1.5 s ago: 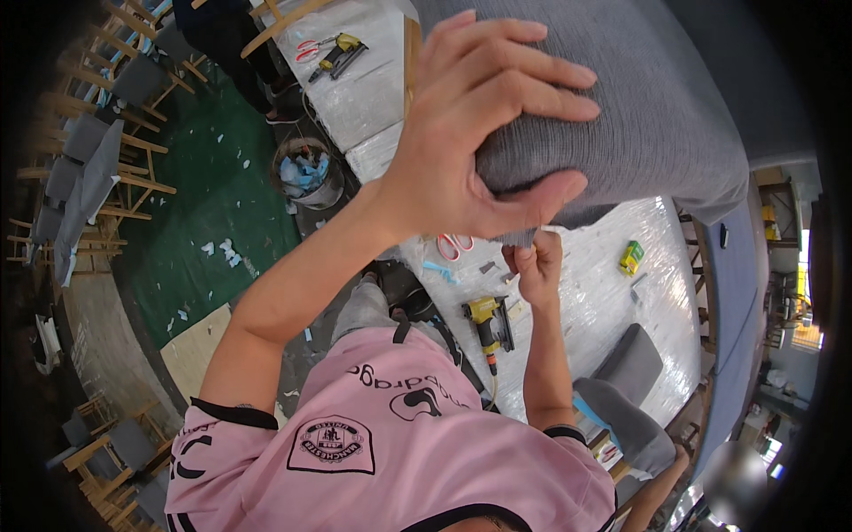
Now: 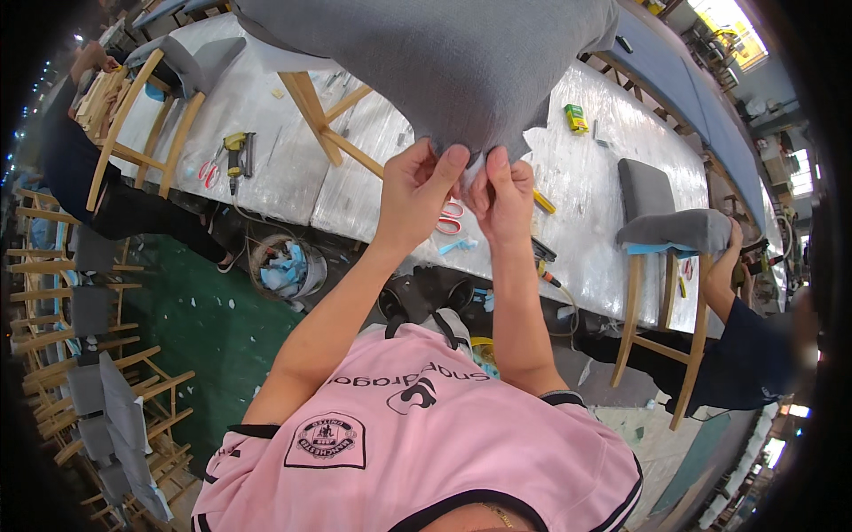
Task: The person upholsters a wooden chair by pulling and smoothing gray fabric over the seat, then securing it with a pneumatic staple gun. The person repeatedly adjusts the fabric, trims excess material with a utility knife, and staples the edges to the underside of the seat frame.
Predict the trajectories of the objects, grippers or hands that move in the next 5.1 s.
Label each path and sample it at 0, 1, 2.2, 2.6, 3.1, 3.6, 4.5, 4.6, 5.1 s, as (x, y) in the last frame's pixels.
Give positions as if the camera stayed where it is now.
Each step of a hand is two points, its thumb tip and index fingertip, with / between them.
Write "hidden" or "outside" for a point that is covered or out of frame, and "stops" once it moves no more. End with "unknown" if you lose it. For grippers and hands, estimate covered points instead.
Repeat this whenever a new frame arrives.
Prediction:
wooden chair with gray fabric cover: (433, 73) (437, 73) (384, 55) (333, 71) (421, 102) (418, 109) (380, 99) (366, 102) (413, 88)
small wooden block: hidden hidden hidden hidden hidden hidden (529, 227) (529, 227) (551, 170)
left hand: (459, 149)/(455, 170) outside (589, 144)/(602, 91) (529, 107)/(544, 76) (491, 148)/(463, 112) (475, 144)/(463, 122) (363, 182)/(349, 167) (348, 189)/(334, 175) (434, 175)/(426, 153)
right hand: (500, 147)/(479, 194) (500, 155)/(476, 191) (511, 131)/(484, 163) (492, 160)/(469, 203) (501, 150)/(474, 186) (497, 147)/(474, 188) (498, 208)/(499, 209) (505, 210)/(511, 206) (553, 176)/(547, 174)

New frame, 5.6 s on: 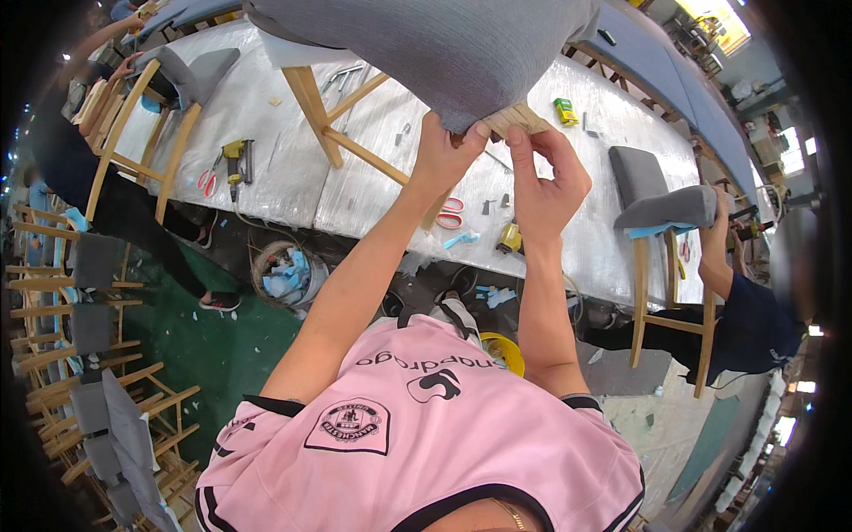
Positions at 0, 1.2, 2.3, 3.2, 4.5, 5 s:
wooden chair with gray fabric cover: (413, 73) (421, 80) (420, 79) (408, 64) (414, 58) (522, 66)
yellow pneumatic staple gun: (511, 238) (511, 238) (571, 165) (524, 203) (479, 221) (528, 221)
small wooden block: (514, 122) hidden hidden hidden (532, 141) (532, 141)
left hand: (488, 123)/(480, 112) (463, 143)/(442, 123) (471, 120)/(458, 108) (486, 124)/(474, 104) (445, 142)/(442, 118) (493, 102)/(479, 39)
right hand: (509, 133)/(524, 121) (505, 186)/(506, 183) (549, 175)/(546, 172) (471, 233)/(495, 180) (458, 251)/(477, 203) (501, 218)/(504, 209)

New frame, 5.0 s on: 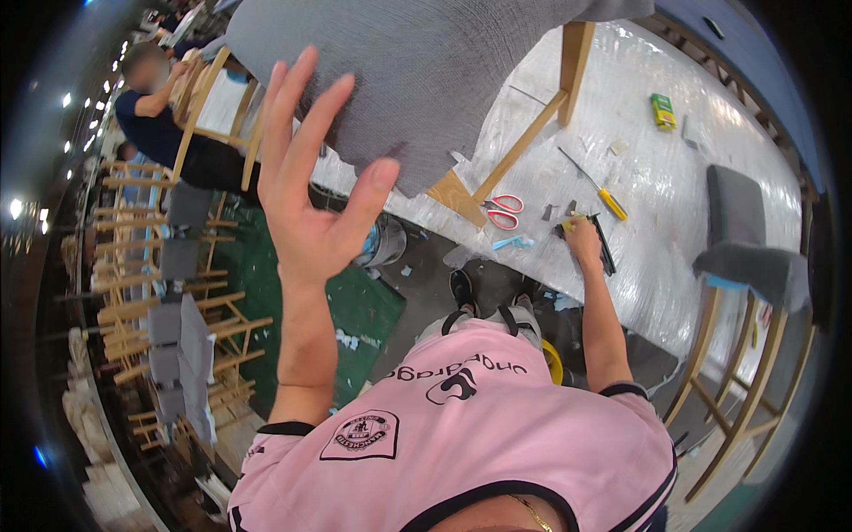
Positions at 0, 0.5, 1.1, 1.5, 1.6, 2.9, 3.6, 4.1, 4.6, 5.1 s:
wooden chair with gray fabric cover: (439, 93) (484, 70) (392, 4) outside outside outside outside outside outside outside
yellow pneumatic staple gun: (590, 239) (585, 222) (585, 222) (585, 222) (585, 222) (585, 222) (582, 245) (608, 214) (407, 23) (357, 14)
left hand: (390, 157)/(347, 86) (420, 106)/(380, 53) (271, 1)/outside (261, 13)/outside (262, 8)/outside outside (266, 10)/outside outside (288, 6)/outside (290, 12)/outside
right hand: (561, 229)/(570, 218) (442, 143)/(429, 120) (305, 44)/(307, 43) (275, 12)/(280, 15) (274, 8)/(278, 12) (351, 34)/(348, 34) (589, 242)/(568, 243) (611, 209)/(601, 195) (392, 75)/(388, 39) (362, 74)/(348, 48)

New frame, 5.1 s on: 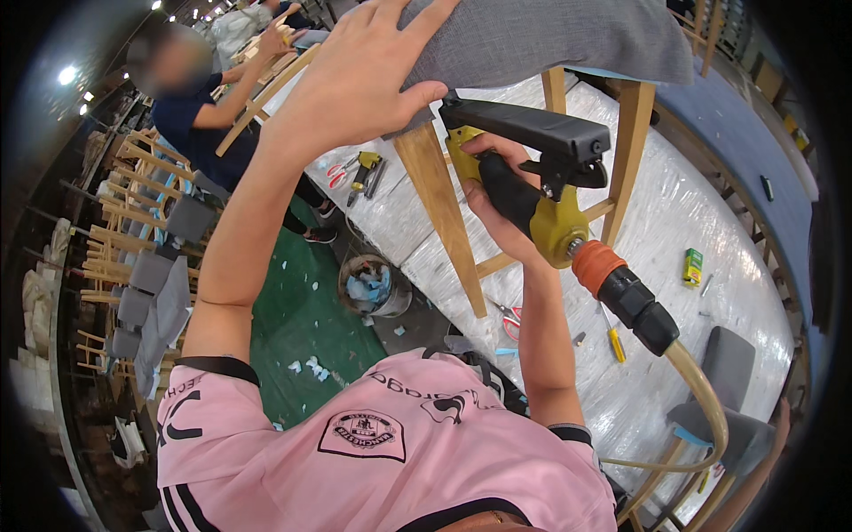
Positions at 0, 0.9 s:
wooden chair with gray fabric cover: (532, 86) (485, 132)
yellow pneumatic staple gun: (526, 173) (587, 342)
left hand: (432, 87)/outside (361, 130)/(341, 75)
right hand: (468, 187)/(467, 153) (570, 334)/(575, 327)

